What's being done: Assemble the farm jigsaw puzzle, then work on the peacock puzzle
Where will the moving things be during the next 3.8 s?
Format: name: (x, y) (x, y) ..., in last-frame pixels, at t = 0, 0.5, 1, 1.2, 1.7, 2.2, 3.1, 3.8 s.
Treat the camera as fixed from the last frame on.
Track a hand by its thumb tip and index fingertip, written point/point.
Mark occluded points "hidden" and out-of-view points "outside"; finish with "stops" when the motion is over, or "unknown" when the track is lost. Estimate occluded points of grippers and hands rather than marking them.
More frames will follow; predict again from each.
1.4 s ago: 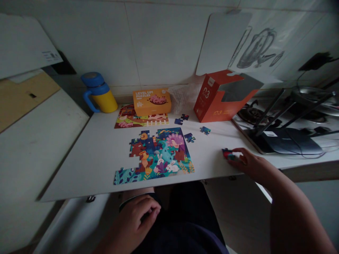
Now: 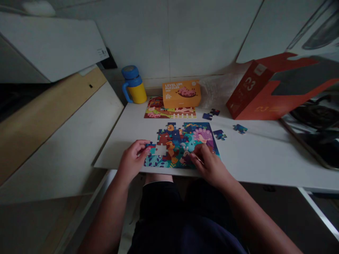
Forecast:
red patterned puzzle piece: (197, 157) (194, 160) (195, 160) (196, 155) (191, 151) (156, 139) (153, 139) (154, 141)
left hand: (152, 149)/(151, 145) (149, 147)/(149, 145) (151, 148)/(153, 146) (153, 150)/(153, 148) (168, 155)/(168, 151) (159, 142)/(157, 137) (153, 139)/(152, 135) (156, 141)/(156, 142)

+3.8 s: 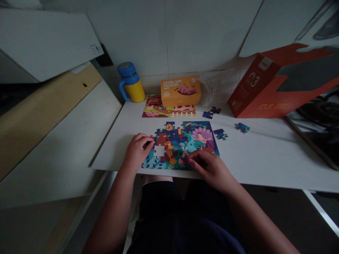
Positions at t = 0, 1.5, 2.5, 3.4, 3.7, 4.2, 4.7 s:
navy and red puzzle piece: (216, 110) (216, 110) (221, 109) (185, 130) (185, 130) (178, 134) (173, 131)
left hand: (153, 142)/(154, 142) (148, 141)/(149, 147) (142, 136)/(145, 140) (145, 131)/(148, 136) (147, 131)/(150, 138) (167, 135)/(167, 133) (169, 130)/(168, 127)
right hand: (190, 162)/(188, 161) (217, 123)/(216, 123) (217, 113)/(216, 112) (188, 133)/(188, 131) (188, 133)/(187, 132) (183, 134)/(180, 131) (179, 132)/(177, 127)

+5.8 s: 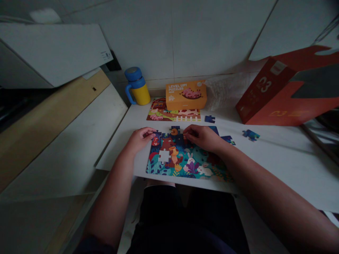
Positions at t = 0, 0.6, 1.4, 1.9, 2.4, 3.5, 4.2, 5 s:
dark blue corner puzzle piece: (210, 119) (210, 119) (209, 119) (212, 117) (188, 125) (158, 129) stops
dark blue patterned puzzle piece: (228, 140) (228, 140) (228, 140) (228, 140) hidden (227, 140) (228, 139) (216, 124)
left hand: (155, 135)/(156, 132) (158, 136)/(158, 134) (158, 137)/(158, 135) (157, 135)/(157, 133) (179, 128)/(179, 124) (159, 125)/(156, 124) (160, 130)/(159, 125) (159, 127)/(159, 127)
right hand: (186, 136)/(184, 135) (186, 137)/(184, 137) (210, 121)/(215, 115) (211, 121)/(215, 118) (188, 131)/(195, 127) (230, 142)/(233, 137) (230, 147)/(233, 138) (220, 130)/(223, 123)

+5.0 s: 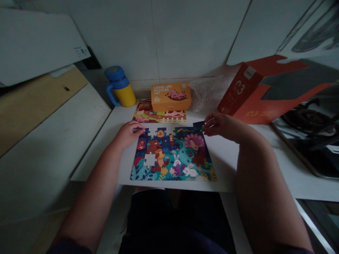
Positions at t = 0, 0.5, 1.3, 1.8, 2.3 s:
dark blue patterned puzzle piece: (199, 126) (175, 130) (151, 130) stops
left hand: (145, 130)/(145, 130) (173, 128)/(174, 126) (152, 127)/(153, 126) stops
right hand: (204, 131)/(206, 124) (181, 135)/(184, 131) (226, 139)/(234, 141) (226, 139)/(235, 143) unknown

